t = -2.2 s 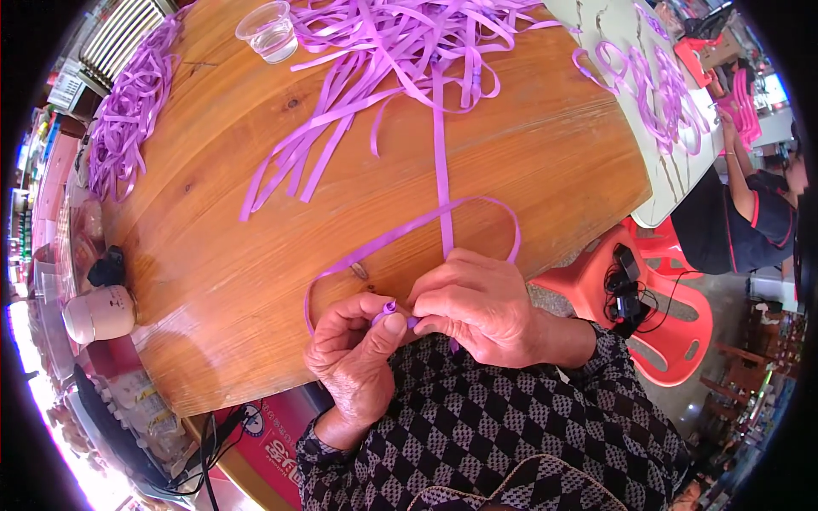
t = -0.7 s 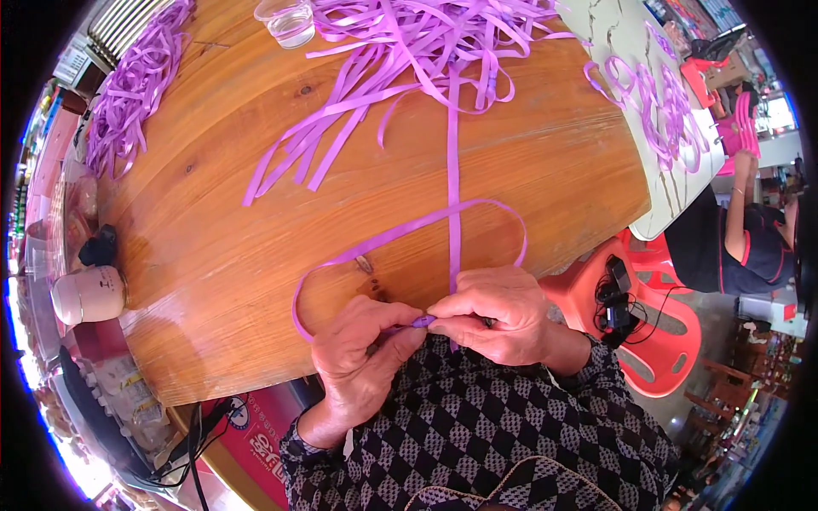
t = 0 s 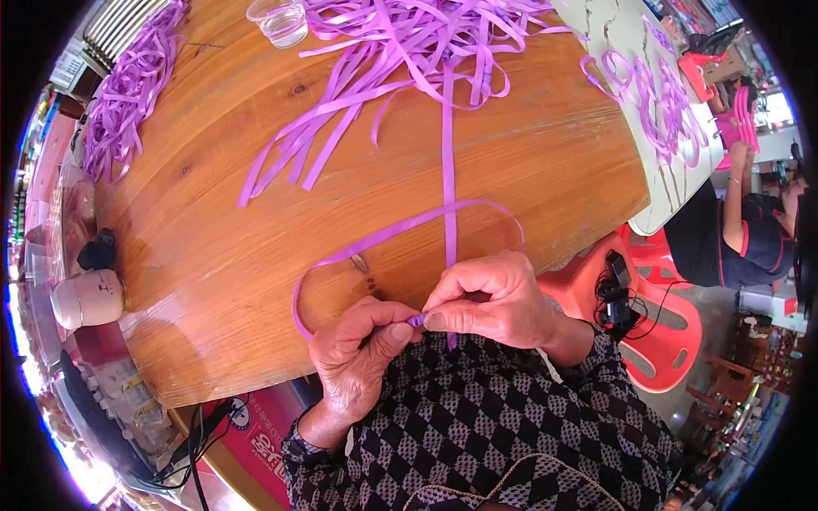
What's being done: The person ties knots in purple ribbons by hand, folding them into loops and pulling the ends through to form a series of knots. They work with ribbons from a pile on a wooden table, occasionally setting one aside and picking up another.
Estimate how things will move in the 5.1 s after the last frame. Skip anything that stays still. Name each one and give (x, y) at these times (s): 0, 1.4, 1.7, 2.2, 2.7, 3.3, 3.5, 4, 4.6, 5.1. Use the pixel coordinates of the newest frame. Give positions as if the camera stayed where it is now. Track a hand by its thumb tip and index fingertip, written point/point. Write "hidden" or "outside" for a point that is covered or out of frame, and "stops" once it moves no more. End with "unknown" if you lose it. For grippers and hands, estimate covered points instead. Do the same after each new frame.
right hand: (429, 323)/(430, 317) (432, 316)/(436, 307) (430, 321)/(434, 315) (431, 319)/(435, 312) (426, 327)/(432, 318) (424, 331)/(435, 323) (417, 329)/(431, 324) (416, 328)/(420, 312) (419, 333)/(433, 323) (424, 337)/(439, 334)

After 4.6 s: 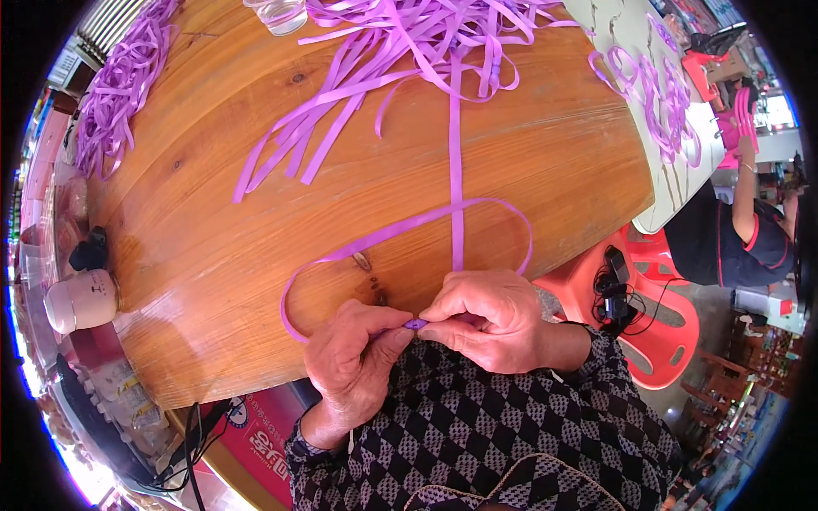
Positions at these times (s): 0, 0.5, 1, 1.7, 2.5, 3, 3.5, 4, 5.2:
purple ribbon loop: (400, 226) (400, 228) (402, 229) (441, 212) (630, 67) hidden hidden hidden hidden
purple ribbon with bead: (455, 146) (455, 146) (455, 146) (455, 146) (455, 146) (469, 153) (446, 166) (432, 190) (418, 207)
left hand: (413, 330)/(401, 319) (423, 340)/(409, 330) (408, 330)/(398, 315) (439, 333)/(429, 301) (431, 335)/(463, 311) (473, 316)/(465, 308) (396, 359)/(409, 298) (452, 333)/(449, 306) (413, 302)/(415, 302)
right hand: (424, 335)/(439, 325) (429, 338)/(445, 336) (427, 335)/(431, 319) (455, 311)/(463, 304) (642, 71)/(641, 58) (495, 319)/(498, 304) (473, 282)/(485, 278) (450, 301)/(453, 288) (431, 294)/(435, 276)

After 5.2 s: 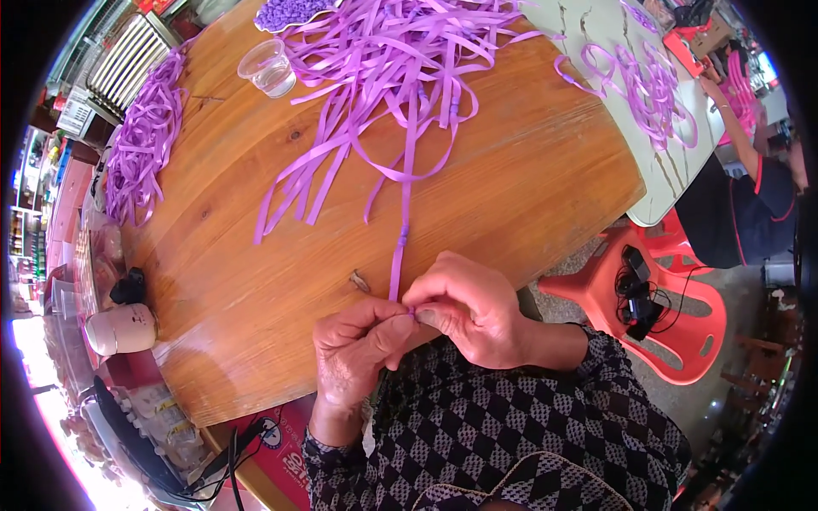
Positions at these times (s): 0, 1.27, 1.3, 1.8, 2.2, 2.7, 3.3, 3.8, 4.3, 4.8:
purple ribbon with bead: (404, 234) (417, 237) (416, 237) (377, 235) (370, 235) (376, 236) (380, 235) (385, 237) stops
left hand: (403, 314)/(407, 315) (407, 324)/(413, 311) (409, 326)/(416, 311) (406, 342)/(395, 328) (391, 333)/(382, 311) (427, 340)/(423, 320) (428, 327)/(431, 317) (426, 329)/(425, 320) (430, 330)/(425, 319) (431, 340)/(424, 331)
right hand: (419, 306)/(417, 290) (429, 322)/(431, 307) (430, 321)/(433, 307) (446, 325)/(451, 317) (453, 331)/(457, 323) (444, 323)/(453, 318) (431, 345)/(411, 310) (442, 340)/(444, 321) (440, 346)/(430, 310) (450, 337)/(450, 321)

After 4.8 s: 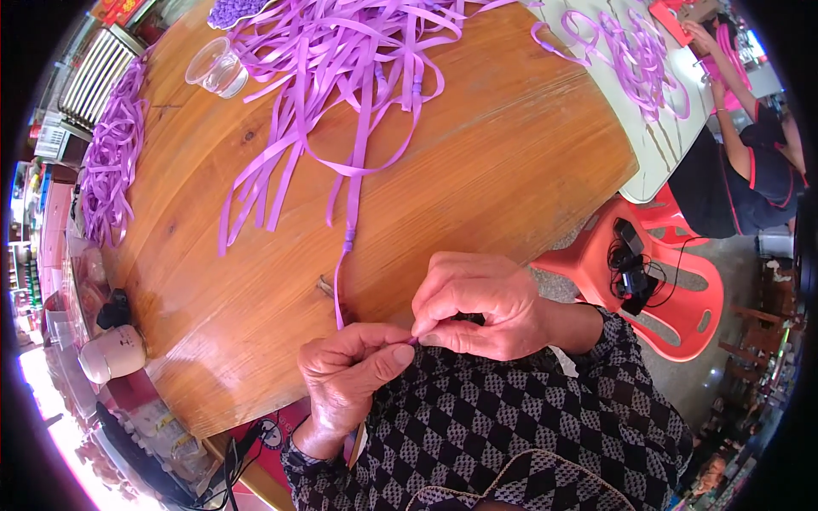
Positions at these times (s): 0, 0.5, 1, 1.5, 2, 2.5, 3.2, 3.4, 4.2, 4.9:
purple ribbon with bead: (349, 240) (351, 237) (350, 239) (349, 239) (350, 238) (351, 238) (350, 236) (345, 236) (317, 286) (268, 346)
left hand: (406, 345)/(400, 335) (400, 342)/(380, 307) (398, 330)/(394, 328) (396, 329)/(395, 325) (404, 325)/(400, 317) (401, 335)/(397, 330) (406, 383)/(385, 378) (341, 379)/(333, 371) (140, 361)/(144, 355) (391, 352)/(383, 313)
right hand: (425, 343)/(423, 329) (418, 338)/(411, 336) (424, 322)/(418, 308) (427, 312)/(419, 309) (428, 309)/(428, 312) (413, 350)/(413, 326) (427, 381)/(426, 369) (400, 264)/(377, 240) (398, 244)/(402, 230) (402, 338)/(404, 320)

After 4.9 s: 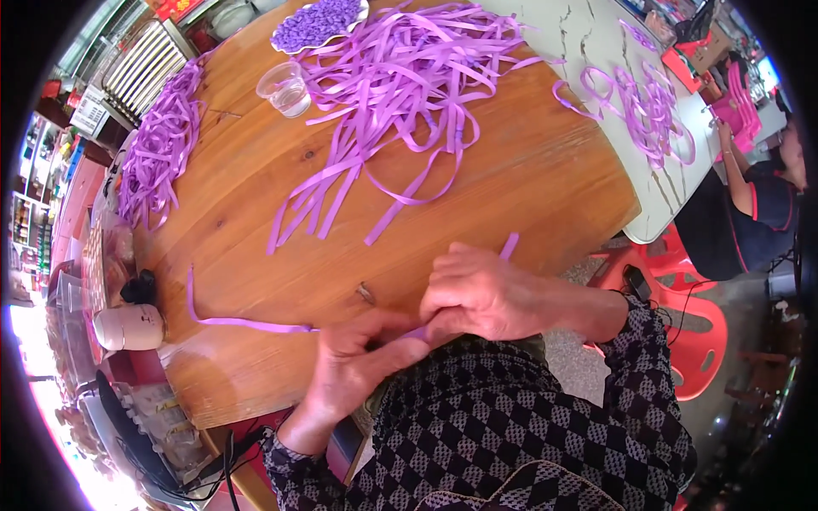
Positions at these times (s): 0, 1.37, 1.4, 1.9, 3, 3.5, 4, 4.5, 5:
purple ribbon with bead: (311, 330) (331, 319) (331, 318) (320, 314) (329, 340) (320, 347) (369, 328) (307, 332) (311, 341)
left hand: (424, 345)/(418, 315) (423, 338)/(394, 277) (423, 333)/(396, 280) (413, 336)/(403, 319) (400, 348)/(414, 349) (409, 324)/(419, 312) (322, 307)/(341, 307) (441, 342)/(423, 291) (426, 317)/(426, 316)
right hand: (432, 338)/(437, 321) (419, 317)/(417, 307) (419, 317)/(418, 307) (424, 329)/(411, 305) (430, 319)/(425, 312) (440, 319)/(445, 304) (476, 315)/(473, 311) (443, 330)/(454, 318) (443, 327)/(454, 313)

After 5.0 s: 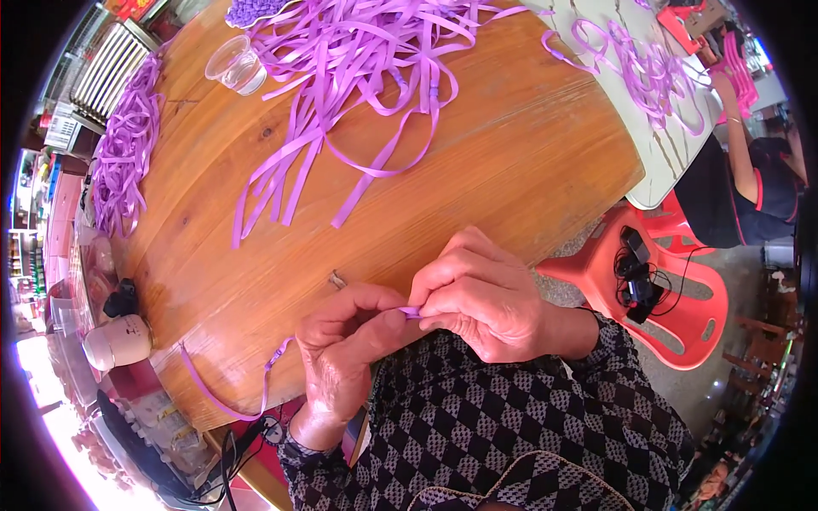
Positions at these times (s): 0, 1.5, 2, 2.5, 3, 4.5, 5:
purple ribbon with bead: (277, 354) (278, 363) (286, 365) (282, 364) (284, 367) stops
left hand: (402, 311)/(403, 309) (401, 322)/(399, 315) (400, 318)/(404, 316) (409, 320)/(400, 301) (408, 312)/(412, 308) (422, 323)/(420, 321) (415, 336)/(411, 334)
right hand: (421, 323)/(432, 309) (420, 319)/(424, 302) (432, 315)/(422, 304) (432, 312)/(426, 304) (435, 317)/(431, 292) (430, 340)/(431, 317) (432, 340)/(442, 325)

